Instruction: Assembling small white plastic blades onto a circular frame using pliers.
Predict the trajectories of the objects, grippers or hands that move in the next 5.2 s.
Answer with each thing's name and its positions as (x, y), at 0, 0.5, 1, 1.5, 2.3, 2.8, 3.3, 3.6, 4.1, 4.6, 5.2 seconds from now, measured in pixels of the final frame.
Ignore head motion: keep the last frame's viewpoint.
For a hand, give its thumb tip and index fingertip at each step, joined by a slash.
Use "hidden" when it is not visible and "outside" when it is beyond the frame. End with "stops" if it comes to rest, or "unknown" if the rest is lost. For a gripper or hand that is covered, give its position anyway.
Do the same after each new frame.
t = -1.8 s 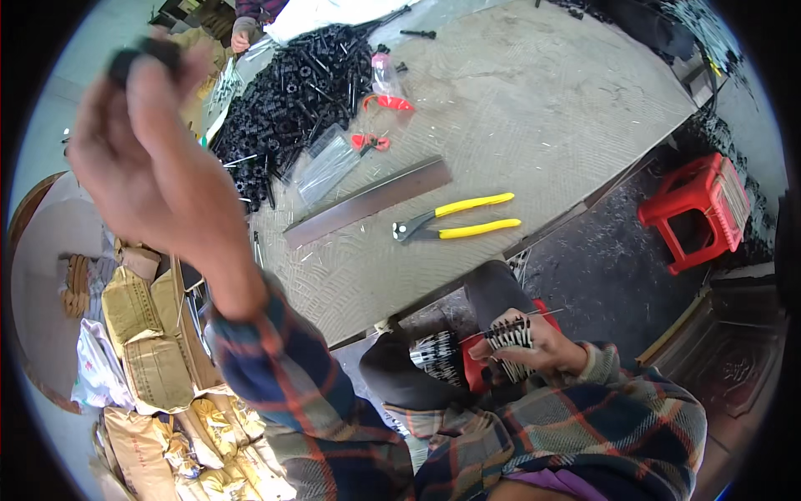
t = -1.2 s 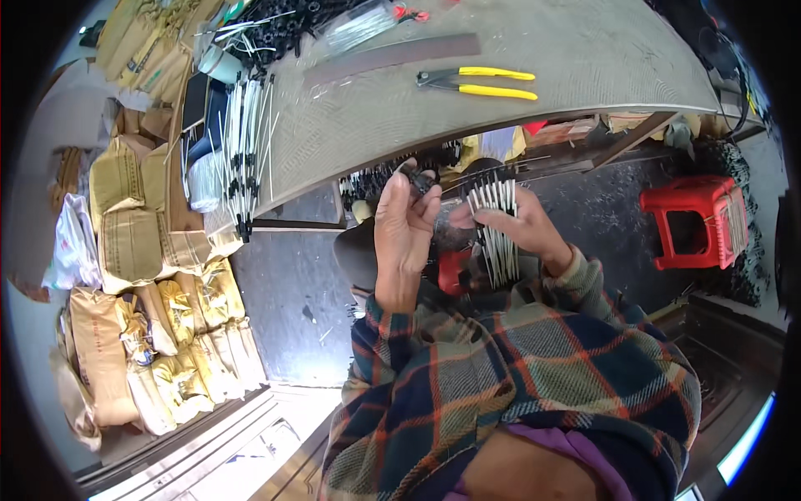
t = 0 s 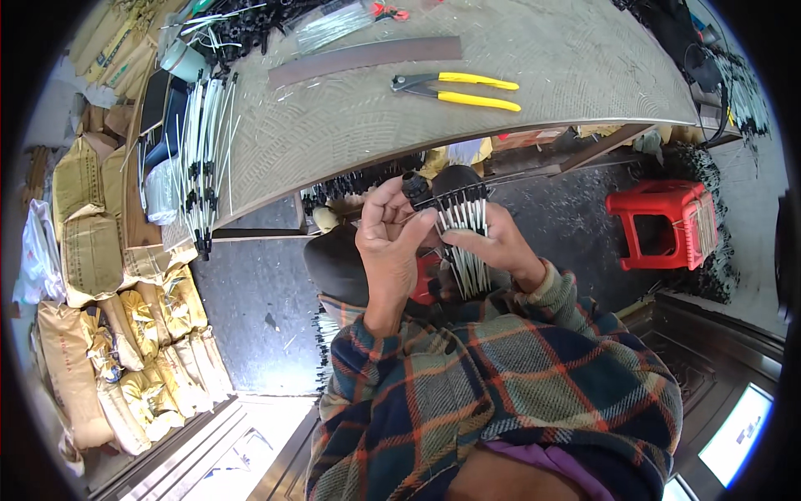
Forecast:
bundle of white ribs with black tips: (464, 238) (464, 243) (467, 242) (467, 243) (460, 250) (460, 248) (464, 249) (462, 250) (453, 264) (458, 267) (454, 274)
round black plastic hub: (417, 190) (419, 188) (423, 188) (421, 193) (412, 195) (417, 194) (415, 199) (415, 206) (407, 223) (419, 235) (411, 249)
left hand: (426, 210)/(396, 174) (422, 215)/(401, 176) (425, 217)/(405, 181) (433, 223)/(405, 184) (417, 213)/(406, 181) (419, 213)/(404, 181) (420, 220)/(406, 188) (417, 223)/(408, 196) (398, 238)/(403, 206) (417, 257)/(418, 216) (401, 262)/(414, 232)
right hand: (448, 238)/(442, 221) (443, 239)/(436, 222) (449, 236)/(442, 221) (446, 237)/(441, 226) (479, 194)/(470, 187) (461, 223)/(464, 177) (445, 233)/(447, 213) (442, 237)/(438, 211) (437, 245)/(432, 234) (441, 255)/(428, 227) (435, 255)/(417, 241)

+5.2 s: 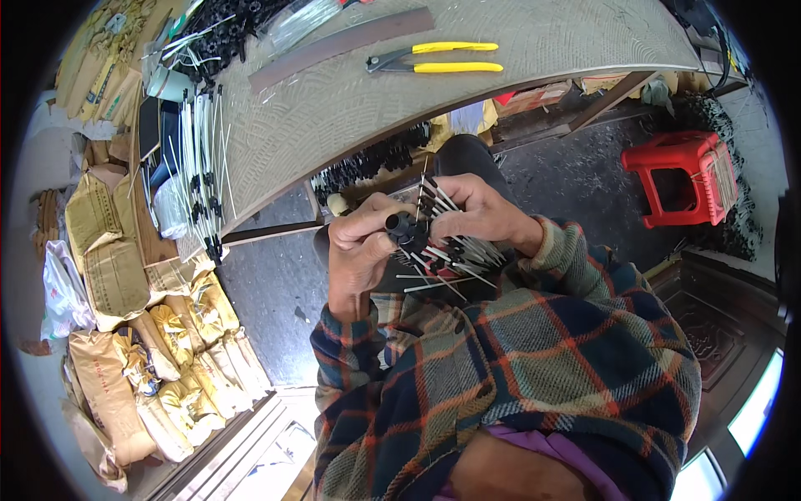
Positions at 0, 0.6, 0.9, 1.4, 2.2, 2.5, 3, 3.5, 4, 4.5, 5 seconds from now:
bundle of white ribs with black tips: (451, 248) (456, 244) (454, 244) (448, 252) (454, 219) (441, 208) (429, 203) (432, 206) (418, 208) (421, 219) (422, 216)
round black plastic hub: (402, 228) (413, 228) (414, 229) (414, 247) (413, 187) (396, 178) (386, 178) (387, 183) (375, 194) (384, 204) (380, 215)
left hand: (392, 242)/(404, 211) (404, 245)/(412, 210) (406, 248)/(414, 214) (401, 267)/(420, 228) (420, 206)/(410, 171) (408, 194)/(394, 168) (399, 192)/(384, 167) (397, 195)/(383, 170) (396, 199)/(385, 175) (399, 207)/(389, 186) (398, 219)/(391, 187)
right hand: (429, 231)/(411, 219) (441, 241)/(429, 221) (441, 248)/(435, 227) (441, 260)/(440, 246) (430, 216)/(449, 199) (435, 225)/(435, 182) (432, 202)/(437, 181) (428, 202)/(433, 183) (420, 208)/(422, 189) (427, 219)/(429, 204) (432, 227)/(432, 208)

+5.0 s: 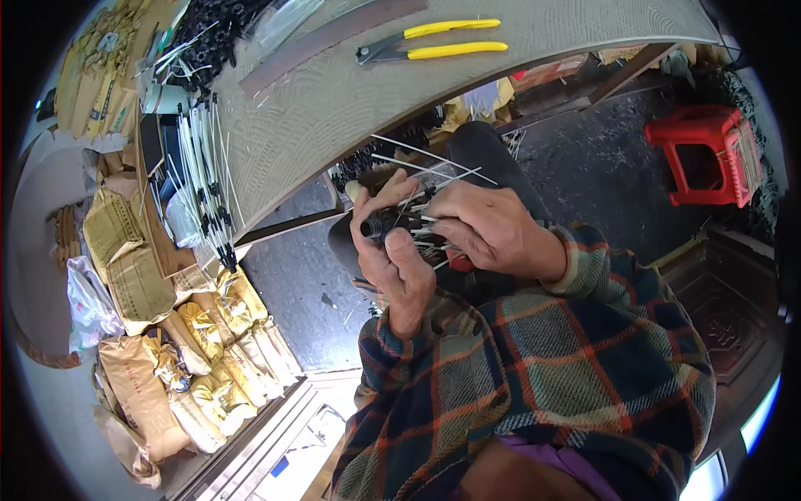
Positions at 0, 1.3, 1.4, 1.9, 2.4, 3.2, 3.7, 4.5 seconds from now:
yellow-handled pliers: (421, 41) (421, 41) (421, 41) (421, 41) (420, 35) (308, 242) (384, 268) (399, 255)
bundle of white ribs with black tips: (423, 223) (441, 227) (412, 244) (401, 289) (341, 309) (359, 320) (347, 316) (341, 309)
round black plastic hub: (377, 227) (352, 238) (319, 256) (332, 308) (304, 308) (355, 316) (344, 312) (337, 305)
left hand: (394, 232)/(388, 194) (386, 219)/(359, 216) (344, 238)/(329, 234) (357, 281)/(338, 282) (321, 288)/(302, 291) (372, 308)/(344, 304) (359, 305)/(331, 300) (356, 298)/(328, 292)
right hand: (436, 233)/(434, 213) (487, 168)/(481, 166) (487, 137)/(481, 138) (404, 257)/(392, 256) (437, 45)/(440, 24) (340, 300)/(331, 290) (398, 250)/(362, 235) (400, 243)/(387, 240)

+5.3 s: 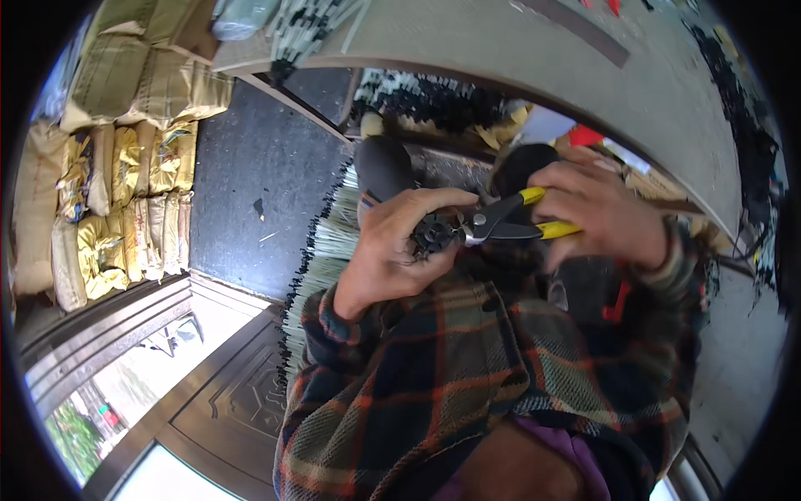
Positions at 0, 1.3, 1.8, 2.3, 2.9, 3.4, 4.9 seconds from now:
yellow-handled pliers: (523, 217) (522, 239) (504, 207) (466, 161) (461, 184) (517, 193) (510, 272)
bundle of white ribs with black tips: (428, 240) (439, 241) (436, 219) (425, 223) (429, 238) (415, 242) (414, 284)
round black plastic hub: (432, 234) (445, 237) (437, 214) (428, 219) (426, 242) (412, 238) (410, 269)
left hand: (452, 240)/(460, 192) (478, 288)/(491, 218) (484, 244)/(465, 180) (462, 284)/(388, 122) (466, 235)/(454, 196) (447, 235)/(437, 220) (455, 306)/(463, 238)
right hand: (539, 246)/(543, 206) (547, 263)/(530, 228) (508, 214)/(515, 200) (445, 210)/(443, 187) (448, 223)/(443, 211) (526, 167)/(515, 149) (558, 305)/(528, 275)

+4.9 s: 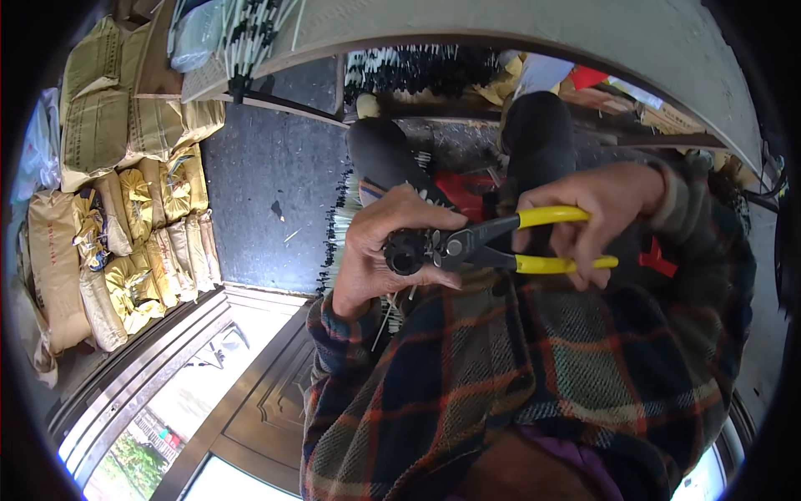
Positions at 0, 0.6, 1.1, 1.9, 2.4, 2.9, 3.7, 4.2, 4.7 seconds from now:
yellow-handled pliers: (516, 242) (500, 202) (480, 187) (476, 185) (479, 172) (514, 161) (568, 4) stops
bundle of white ribs with black tips: (411, 269) (406, 241) (400, 232) (402, 229) (398, 217) (424, 221) (356, 174) (420, 178) (426, 205)
round black plastic hub: (404, 254) (391, 229) (387, 224) (361, 217) (355, 203) (394, 205) (271, 231) (348, 196) hidden
left hand: (460, 286)/(454, 213) (463, 270)/(439, 194) (458, 239)/(417, 182) (428, 240)/(403, 198) (386, 219)/(388, 162) (424, 242)/(419, 172) (250, 252)/(262, 214) (331, 197)/(363, 173) (385, 188)/(405, 182)
right hand: (572, 274)/(538, 241) (551, 242)/(520, 193) (514, 185)/(510, 167) (512, 201)/(502, 170) (504, 187)/(487, 161) (568, 178)/(544, 141) (563, 40)/outside (419, 196)/(386, 116) (410, 224)/(397, 185)

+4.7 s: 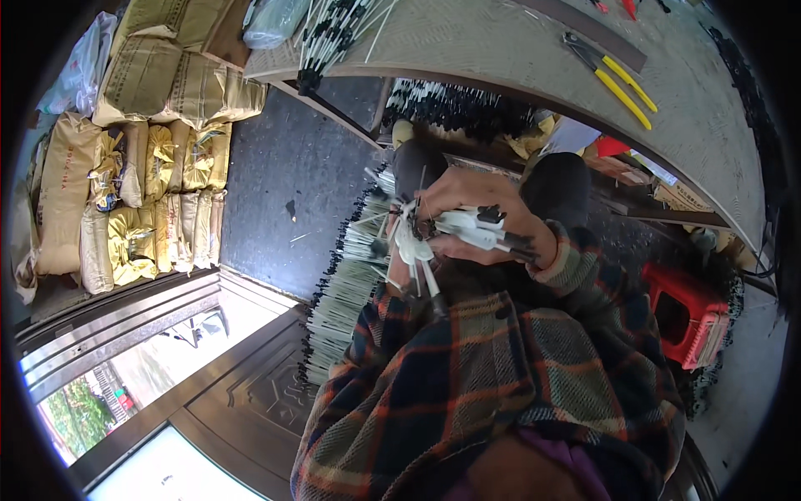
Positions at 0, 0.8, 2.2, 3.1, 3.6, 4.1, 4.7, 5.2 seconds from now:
bundle of white ribs with black tips: (441, 235) (447, 222) (450, 243) (415, 233) (450, 235) (467, 267) (491, 280) (477, 282)
black plastic stem with collar: hidden hidden hidden hidden (544, 19) (472, 258) (481, 266) (472, 272)
left hand: (402, 214)/(421, 212) (425, 219)/(426, 192) (448, 267)/(438, 254) (404, 241)/(418, 229) (444, 239)/(453, 222) (465, 269)/(468, 242) (486, 284)/(476, 258) (467, 289)/(456, 267)
right hand: (432, 246)/(428, 210) (445, 217)/(444, 211) (466, 247)/(467, 226) outside (541, 36)/(534, 6) (520, 237)/(476, 205) (499, 272)/(493, 251) (489, 272)/(480, 258)

